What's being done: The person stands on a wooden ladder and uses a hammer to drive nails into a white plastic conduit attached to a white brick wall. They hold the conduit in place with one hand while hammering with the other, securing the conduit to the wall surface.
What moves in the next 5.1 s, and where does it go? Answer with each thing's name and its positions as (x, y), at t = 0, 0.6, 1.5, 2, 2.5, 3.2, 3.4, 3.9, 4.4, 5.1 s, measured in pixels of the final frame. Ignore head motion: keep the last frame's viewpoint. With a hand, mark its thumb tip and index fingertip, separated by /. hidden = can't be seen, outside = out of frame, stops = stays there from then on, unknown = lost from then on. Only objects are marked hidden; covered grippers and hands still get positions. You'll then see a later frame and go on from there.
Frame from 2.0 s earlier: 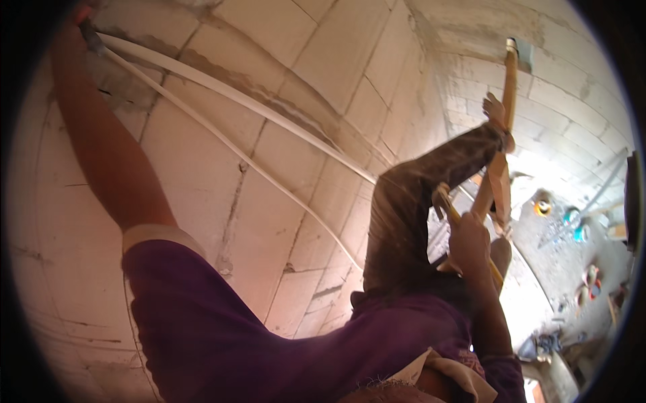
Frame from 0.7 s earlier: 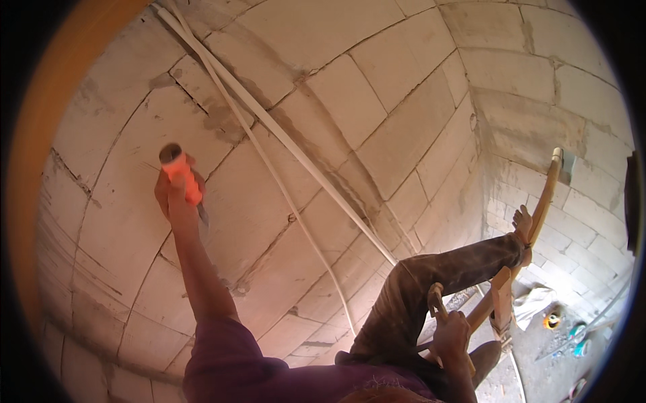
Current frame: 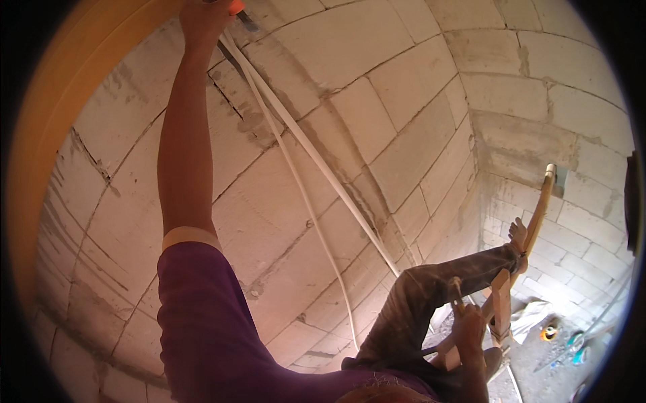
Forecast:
claw hammer with yellow handle: (462, 310) (483, 241) (426, 78) (397, 58) (441, 117) (434, 100) (388, 36) (356, 47) (378, 40) (411, 36)
chisel with orange handle: (235, 8) (251, 12) (250, 6) (256, 9) (238, 13) (259, 23) (269, 22) (265, 35) (263, 39) (252, 26)
left hand: outside outside outside outside (237, 1)/outside (268, 20)/(272, 9) (273, 22)/(277, 10) (274, 20)/(278, 8) (271, 26)/(277, 12) (249, 7)/outside
right hand: (455, 308)/(461, 314) (474, 239)/(469, 239) (407, 62)/(409, 76) (382, 43)/(383, 58) (433, 102)/(426, 113) (424, 90)/(423, 104) (375, 30)/(382, 49) outside/(357, 9) outside/(358, 16) (402, 13)/(402, 44)

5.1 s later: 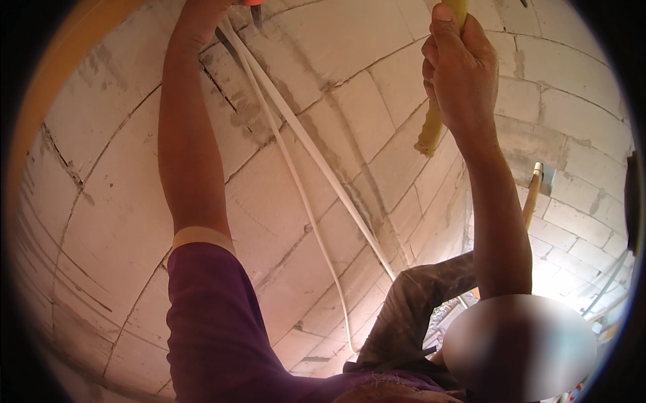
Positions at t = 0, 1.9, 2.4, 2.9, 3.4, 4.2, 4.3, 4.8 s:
claw hammer with yellow handle: (448, 30) (442, 29) (439, 37) (417, 37) (419, 51) (403, 53) (410, 46) (429, 59)
chisel with orange handle: (253, 3) (255, 4) (285, 7) hidden hidden hidden hidden hidden
left hand: outside outside outside outside outside outside outside (313, 6)/outside
right hand: (441, 6)/(437, 37) outside/(417, 15) (419, 4)/(428, 38) outside outside/(404, 13) outside/(393, 8) outside/(402, 5) (403, 7)/(412, 24)

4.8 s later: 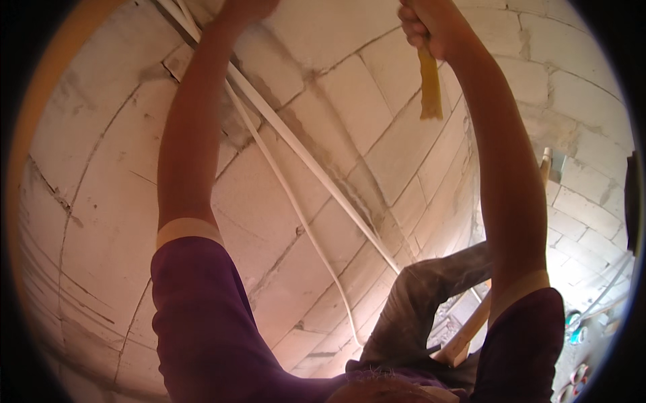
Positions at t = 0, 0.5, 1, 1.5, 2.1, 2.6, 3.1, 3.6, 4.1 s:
claw hammer with yellow handle: (424, 35) (585, 96) (525, 128) (449, 61) (417, 30) (379, 15) (365, 13) outside (442, 17)
chisel with orange handle: hidden outside outside outside outside outside outside (180, 7) (234, 3)
left hand: outside outside outside outside outside outside (228, 4)/outside (187, 7)/outside outside
right hand: outside (577, 62)/(578, 85) (514, 99)/(517, 133) (434, 25)/(441, 83) (397, 7)/(406, 63) outside outside outside/(391, 2) outside

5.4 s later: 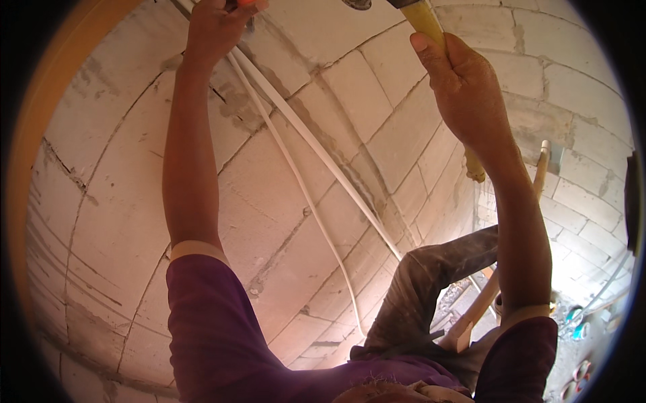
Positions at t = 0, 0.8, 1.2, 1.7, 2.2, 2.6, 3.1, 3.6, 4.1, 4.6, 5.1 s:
claw hammer with yellow handle: (438, 55) (432, 38) (428, 38) (398, 39) (386, 42) (389, 46) (378, 17) (460, 53) (464, 68) (392, 39) (399, 61)
chisel with orange handle: (246, 4) (254, 10) (255, 10) (261, 11) (262, 10) (256, 11) (227, 12) outside (264, 13) (272, 15) (263, 27)
left hand: (255, 2)/outside (260, 8)/outside (261, 10)/outside (272, 12)/outside (273, 8)/outside (262, 18)/outside (241, 22)/(232, 2) (234, 1)/outside (271, 6)/outside (285, 12)/outside (264, 16)/outside
right hand: (416, 35)/(432, 74) (403, 10)/(421, 53) (399, 16)/(419, 57) outside/(375, 17) outside/(367, 19) outside outside/(370, 20) (440, 32)/(448, 68) (442, 52)/(448, 90) outside/(386, 12) outside/(376, 26)

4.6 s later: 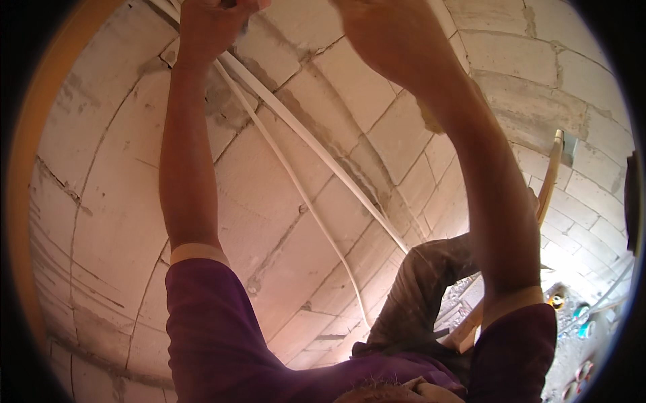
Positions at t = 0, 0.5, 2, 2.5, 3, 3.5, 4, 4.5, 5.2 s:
claw hammer with yellow handle: (373, 15) (384, 42) (324, 1) (504, 42) (508, 84) (457, 28) (377, 48) (357, 37) (482, 47)
chisel with orange handle: (245, 5) (237, 18) (239, 3) outside (242, 2) (243, 15) (240, 29) (249, 14) outside
left hand: (258, 0)/outside (238, 7)/outside (243, 10)/outside outside (249, 9)/outside (252, 14)/outside (252, 21)/outside (254, 19)/(250, 6) (245, 5)/outside
right hand: outside outside/(353, 2) outside (472, 14)/(482, 60) (486, 61)/(489, 108) outside/(418, 21) outside/(350, 18) outside/(358, 24) (458, 20)/(468, 70)

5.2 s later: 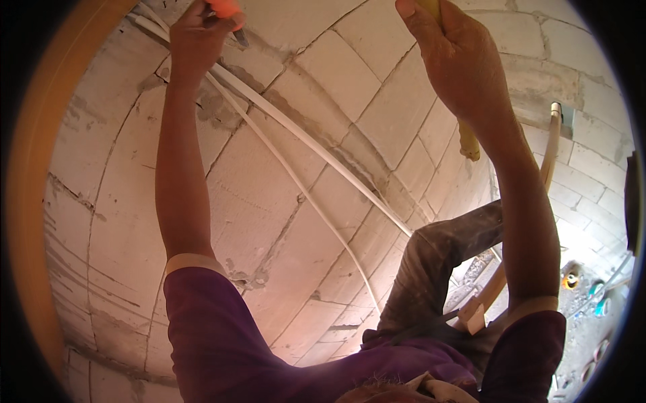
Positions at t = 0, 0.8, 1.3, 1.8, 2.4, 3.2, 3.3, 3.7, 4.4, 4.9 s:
claw hammer with yellow handle: (436, 20) (392, 38) (367, 50) (365, 53) (454, 98) (384, 58) (371, 61) (352, 40) (442, 77) (427, 42)
chisel with orange handle: (227, 11) (250, 20) (248, 30) (241, 32) (246, 33) (253, 40) (253, 40) (251, 39) (249, 36) (256, 37)
left hand: (229, 17)/(220, 1) (248, 26)/(253, 5) (244, 32)/(247, 7) (241, 32)/(234, 13) (252, 33)/(247, 15) (254, 40)/(257, 24) (254, 39)/(257, 23) (255, 35)/(256, 16) (258, 37)/(251, 22) (258, 43)/(258, 26)
right hand: (407, 0)/(429, 45) outside/(349, 11) outside/(327, 16) (296, 33)/(326, 38) (436, 83)/(447, 121) (308, 4)/(337, 34) outside/(335, 30) (316, 21)/(342, 46) (419, 63)/(427, 97) (395, 27)/(413, 63)

